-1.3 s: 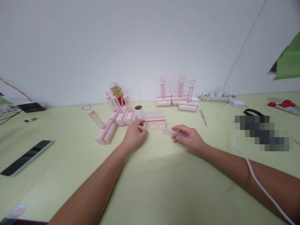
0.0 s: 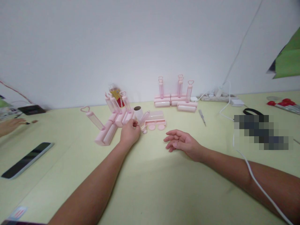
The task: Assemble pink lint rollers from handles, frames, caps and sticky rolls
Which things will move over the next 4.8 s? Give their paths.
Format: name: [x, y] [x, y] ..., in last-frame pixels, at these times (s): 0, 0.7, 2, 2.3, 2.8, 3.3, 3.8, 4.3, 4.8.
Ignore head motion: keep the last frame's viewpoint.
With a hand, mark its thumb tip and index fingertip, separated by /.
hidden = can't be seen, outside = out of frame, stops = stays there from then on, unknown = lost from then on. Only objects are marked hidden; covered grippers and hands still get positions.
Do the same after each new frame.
pink roller frame: [187, 104] [187, 104] [187, 104] [187, 104] [187, 104] [183, 104] [183, 113] [205, 95] [192, 104]
translucent roller cover: [187, 109] [187, 109] [187, 109] [187, 109] [184, 109] [182, 109] [173, 114] [181, 101] [178, 107]
pink heart-shaped handle cap: [191, 83] [191, 83] [191, 83] [191, 83] [191, 83] [189, 84] [209, 92] [249, 79] [223, 88]
white sticky roll: hidden hidden hidden hidden hidden hidden hidden [197, 100] [184, 108]
clear handle tube: [189, 94] [189, 94] [189, 94] [189, 94] [189, 94] [188, 93] [197, 102] [227, 88] [207, 96]
left hand: [138, 127]/[138, 125] [142, 127]/[141, 126] [141, 123]/[139, 124] [139, 123]/[137, 121] [149, 135]/[146, 137] [167, 144]/[164, 147] [180, 122]/[175, 115] [179, 108]/[176, 100] [182, 111]/[182, 106]
right hand: [173, 144]/[168, 136] [172, 143]/[168, 136] [161, 125]/[160, 125] [162, 127]/[159, 122] [177, 109]/[178, 105] [183, 104]/[187, 104] [184, 109]/[182, 110] [207, 92]/[207, 97] [192, 101]/[190, 104]

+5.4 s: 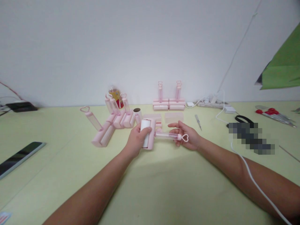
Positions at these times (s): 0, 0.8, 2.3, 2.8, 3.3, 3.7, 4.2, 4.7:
pink roller frame: [152, 134] [144, 137] [149, 154] [148, 167] [152, 166] [154, 162] [157, 164] [158, 163]
pink heart-shaped handle cap: [183, 137] [170, 139] [188, 121] [188, 123] stops
white sticky roll: [145, 132] [139, 135] [146, 148] [152, 153] [156, 154] [150, 146] [153, 142] [153, 139]
clear handle tube: [166, 136] [158, 137] [164, 164] [163, 185] [161, 189] [164, 182] [174, 177] [175, 178]
left hand: [151, 128]/[151, 127] [150, 132]/[147, 129] [156, 149]/[154, 145] [159, 160]/[159, 155] [161, 163]/[162, 157] [159, 145]/[156, 144] [156, 148]/[159, 140] [156, 141]/[149, 133]
right hand: [177, 124]/[169, 128] [169, 144]/[162, 136] [187, 123]/[187, 119] [159, 156]/[161, 148] [166, 158]/[166, 149] [165, 151]/[166, 145] [165, 145]/[160, 132] [165, 142]/[161, 135]

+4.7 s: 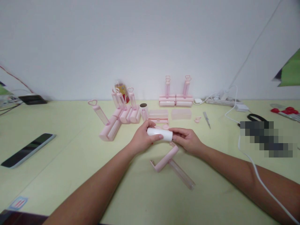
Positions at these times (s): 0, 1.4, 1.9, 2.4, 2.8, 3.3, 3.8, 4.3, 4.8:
white sticky roll: [160, 134] [161, 135] [162, 135] [156, 128] [162, 137] [163, 138] [164, 139] [164, 139] [166, 136]
round pink end cap: hidden hidden [175, 136] [179, 130] stops
left hand: [163, 137]/[155, 128] [163, 135]/[156, 131] [164, 137]/[157, 132] [157, 126]/[151, 127] [163, 134]/[152, 125] [165, 139]/[154, 128] [167, 142]/[156, 129] [166, 145]/[153, 131] [163, 138]/[152, 129]
right hand: [172, 138]/[168, 132] [173, 138]/[169, 132] [174, 139]/[169, 132] [179, 130]/[178, 130] [179, 130]/[176, 131] [172, 149]/[169, 137] [172, 149]/[169, 138] [173, 148]/[169, 138] [176, 141]/[174, 132]

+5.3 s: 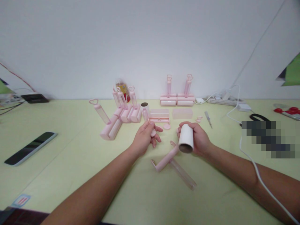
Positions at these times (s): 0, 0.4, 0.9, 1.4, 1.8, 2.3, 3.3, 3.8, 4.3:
pink roller frame: [167, 159] [167, 159] [167, 159] [167, 159] [167, 159] [167, 159] [168, 155] [163, 142] [169, 141]
white sticky roll: [186, 138] [185, 170] [207, 144] [211, 115] [213, 104] [199, 108] stops
round pink end cap: [153, 133] [164, 139] [190, 130] stops
clear handle tube: [184, 174] [184, 174] [184, 174] [184, 174] [184, 174] [184, 174] [183, 176] [179, 152] hidden
left hand: [156, 122]/[156, 127] [166, 130]/[169, 130] [165, 129]/[164, 127] [161, 128]/[160, 129] [160, 128]/[159, 130] [160, 129]/[159, 131] [175, 161]/[164, 160] [169, 141]/[163, 140] [173, 148]/[174, 145]
right hand: [187, 124]/[181, 126] [171, 147]/[164, 142] [191, 133]/[195, 137] [212, 104]/[211, 102] [216, 92]/[217, 88] [194, 102]/[196, 99] [180, 112]/[179, 107] [173, 147]/[175, 145] [177, 148]/[171, 145]

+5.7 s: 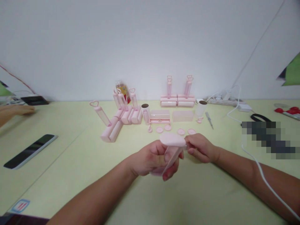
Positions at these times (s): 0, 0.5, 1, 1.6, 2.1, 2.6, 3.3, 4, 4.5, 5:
pink roller frame: [171, 155] [177, 127] [192, 123] [189, 123] [192, 122] [186, 123] stops
clear handle tube: [187, 146] [171, 157] [173, 154] [173, 154] [206, 100] [211, 112] [207, 114] stops
left hand: [173, 156]/[178, 155] [174, 128]/[174, 130] [188, 119]/[187, 120] [183, 123]/[183, 122] [189, 125]/[187, 124] [212, 157]/[202, 137] [210, 149]/[198, 133] [203, 170]/[198, 147] [174, 119]/[174, 113] [172, 82]/[171, 77]
right hand: [188, 153]/[187, 152] [177, 163]/[175, 159] [176, 161]/[176, 157] [179, 159]/[174, 156] [206, 106]/[208, 100] [208, 113]/[210, 112] [205, 116]/[207, 115] [207, 119]/[209, 113] [183, 139]/[181, 140] [182, 144]/[178, 144]

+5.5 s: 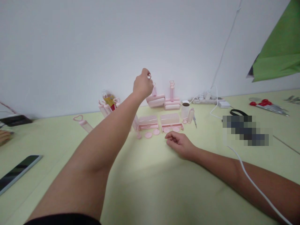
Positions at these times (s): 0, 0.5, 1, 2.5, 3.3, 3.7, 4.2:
pink lint roller: [155, 97] [164, 131] hidden [173, 142] [165, 161] [154, 176] [160, 170]
translucent roller cover: [157, 103] [175, 137] [173, 136] stops
left hand: [149, 81]/[150, 75] [153, 130]/[146, 120] unknown
right hand: [168, 142]/[166, 140] [171, 141]/[169, 129] [175, 141]/[173, 131] [176, 138]/[174, 135] [157, 176]/[160, 168] [157, 176]/[155, 165] [162, 156]/[162, 151]

